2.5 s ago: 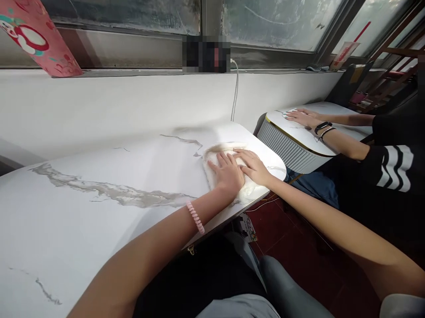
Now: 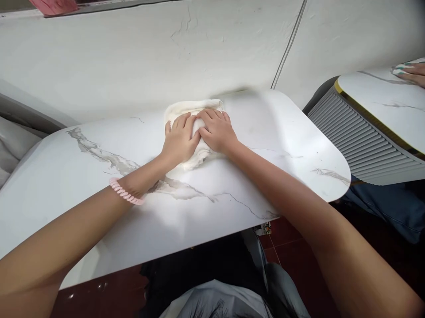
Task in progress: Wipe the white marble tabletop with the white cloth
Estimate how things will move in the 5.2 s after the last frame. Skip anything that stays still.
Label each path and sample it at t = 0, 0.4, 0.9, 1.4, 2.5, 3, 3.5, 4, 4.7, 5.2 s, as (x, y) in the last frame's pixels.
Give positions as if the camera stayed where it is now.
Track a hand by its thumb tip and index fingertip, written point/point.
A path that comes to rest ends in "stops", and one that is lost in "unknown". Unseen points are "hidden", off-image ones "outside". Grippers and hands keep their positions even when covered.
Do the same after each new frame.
white cloth: (194, 134) (191, 118) (185, 128) (171, 193) (143, 147) (149, 143) stops
left hand: (198, 129)/(200, 118) (193, 111)/(194, 102) (185, 122)/(185, 110) (172, 188)/(174, 164) (137, 130)/(148, 129) (140, 129)/(148, 124) stops
right hand: (204, 128)/(194, 122) (199, 110)/(190, 106) (191, 120)/(184, 113) (180, 185)/(174, 165) (157, 131)/(150, 99) (233, 111)/(242, 76) (223, 114)/(227, 64) (219, 116)/(215, 69) (221, 118)/(214, 73) (223, 119)/(213, 76)

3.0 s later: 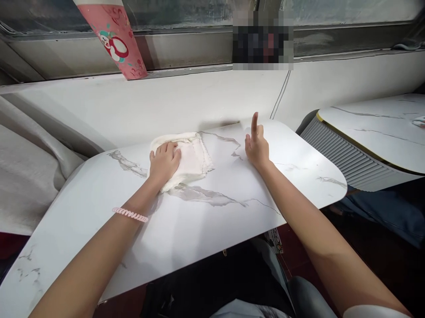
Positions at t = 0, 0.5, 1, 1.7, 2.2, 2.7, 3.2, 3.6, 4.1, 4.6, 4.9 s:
white cloth: (181, 161) (182, 160) (181, 160) (181, 159) (181, 160) (181, 160) (185, 174) (179, 179) (171, 149) (170, 163) (166, 188)
left hand: (177, 150)/(180, 146) (177, 150)/(181, 146) (178, 150)/(181, 146) (178, 150)/(180, 146) (177, 150)/(180, 145) (177, 151)/(180, 146) (182, 166)/(184, 158) (175, 169)/(178, 159) (168, 140)/(171, 135) (165, 154)/(169, 147) (161, 178)/(167, 168)
right hand: (250, 136)/(257, 113) (243, 137)/(250, 107) (240, 139)/(242, 110) (242, 140)/(241, 112) (243, 141)/(238, 113) (244, 141)/(243, 111) (212, 161)/(204, 134) unknown

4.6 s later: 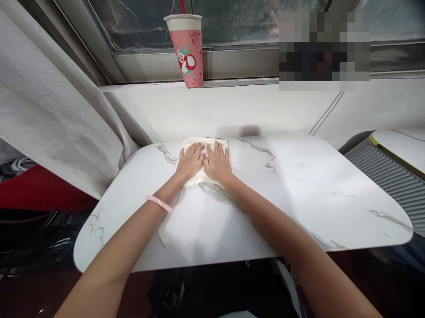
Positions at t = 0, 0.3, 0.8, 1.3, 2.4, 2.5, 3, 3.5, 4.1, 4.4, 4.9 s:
white cloth: (205, 163) (200, 185) (200, 186) (201, 187) (201, 185) (200, 185) (196, 157) (194, 149) (190, 196) (170, 245) (135, 196)
left hand: (203, 153)/(206, 148) (199, 175)/(203, 167) (199, 177)/(202, 169) (200, 177)/(202, 169) (200, 175)/(203, 167) (200, 173)/(203, 165) (195, 148)/(198, 144) (194, 140)/(197, 137) (187, 187)/(192, 176) (163, 235)/(174, 212) (135, 184)/(144, 175)
right hand: (205, 159)/(207, 147) (252, 156)/(259, 130) (271, 157)/(270, 129) (265, 152)/(261, 129) (223, 170)/(218, 159) (207, 179)/(206, 162) (197, 152)/(200, 141) (196, 145)/(198, 134) (188, 197)/(194, 176) (161, 256)/(168, 219) (129, 196)/(138, 177)

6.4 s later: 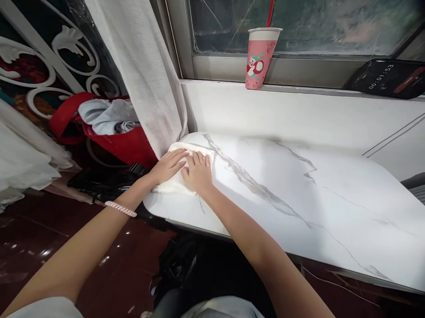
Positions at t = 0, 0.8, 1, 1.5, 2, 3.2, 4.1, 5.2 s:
white cloth: (183, 169) (204, 161) (212, 149) (217, 149) (218, 210) (245, 146) (266, 219) (279, 155)
left hand: (184, 162)/(189, 156) (205, 154)/(209, 148) (213, 142)/(216, 138) (217, 142)/(220, 138) (218, 199)/(224, 184) (248, 139)/(248, 134) (271, 211)/(266, 189) (283, 145)/(281, 140)
right hand: (185, 168)/(187, 157) (204, 159)/(206, 150) (213, 146)/(213, 139) (218, 148)/(219, 140) (217, 211)/(219, 189) (249, 137)/(247, 137) (275, 209)/(268, 195) (285, 144)/(280, 143)

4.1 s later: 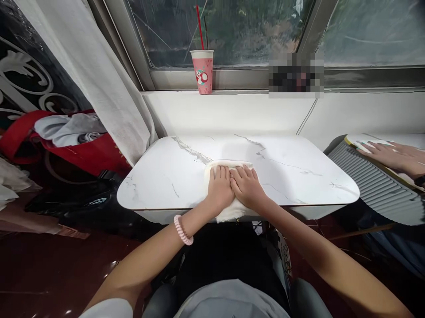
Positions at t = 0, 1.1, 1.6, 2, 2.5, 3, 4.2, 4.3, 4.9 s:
white cloth: (230, 189) (239, 143) (249, 155) (268, 187) (273, 176) (263, 146) (286, 175) (295, 181) (283, 156)
left hand: (231, 181)/(227, 167) (239, 134)/(238, 131) (249, 147)/(246, 141) (269, 177)/(263, 164) (278, 168)/(271, 157) (266, 139)/(263, 134) (293, 167)/(284, 156) (299, 173)/(289, 161) (289, 148)/(280, 141)
right hand: (233, 178)/(229, 171) (241, 133)/(238, 133) (251, 146)/(246, 142) (271, 175)/(265, 167) (275, 163)/(269, 158) (266, 137)/(260, 135) (291, 163)/(284, 156) (296, 168)/(288, 160) (285, 146)/(278, 142)

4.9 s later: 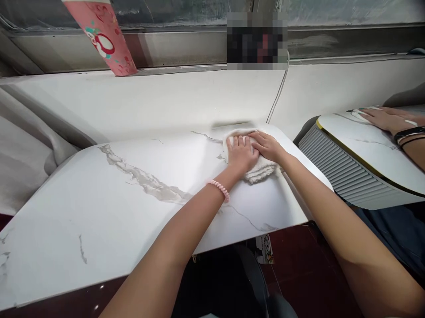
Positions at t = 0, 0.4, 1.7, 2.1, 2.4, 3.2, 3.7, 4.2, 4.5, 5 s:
white cloth: (252, 156) (245, 139) (302, 187) (303, 188) (290, 170) (262, 137) (272, 159) (252, 201) (229, 185) (216, 145)
left hand: (256, 147)/(247, 138) (248, 129)/(242, 124) (309, 179)/(293, 162) (309, 180)/(294, 161) (297, 163)/(286, 149) (265, 129)/(259, 122) (276, 151)/(266, 140) (259, 191)/(249, 171) (235, 175)/(230, 160) (219, 137)/(218, 129)
right hand: (252, 144)/(246, 138) (246, 127)/(241, 123) (306, 172)/(293, 161) (306, 171)/(294, 161) (295, 157)/(285, 150) (265, 126)/(259, 123) (274, 145)/(267, 139) (256, 183)/(250, 169) (235, 169)/(230, 159) (222, 134)/(218, 130)

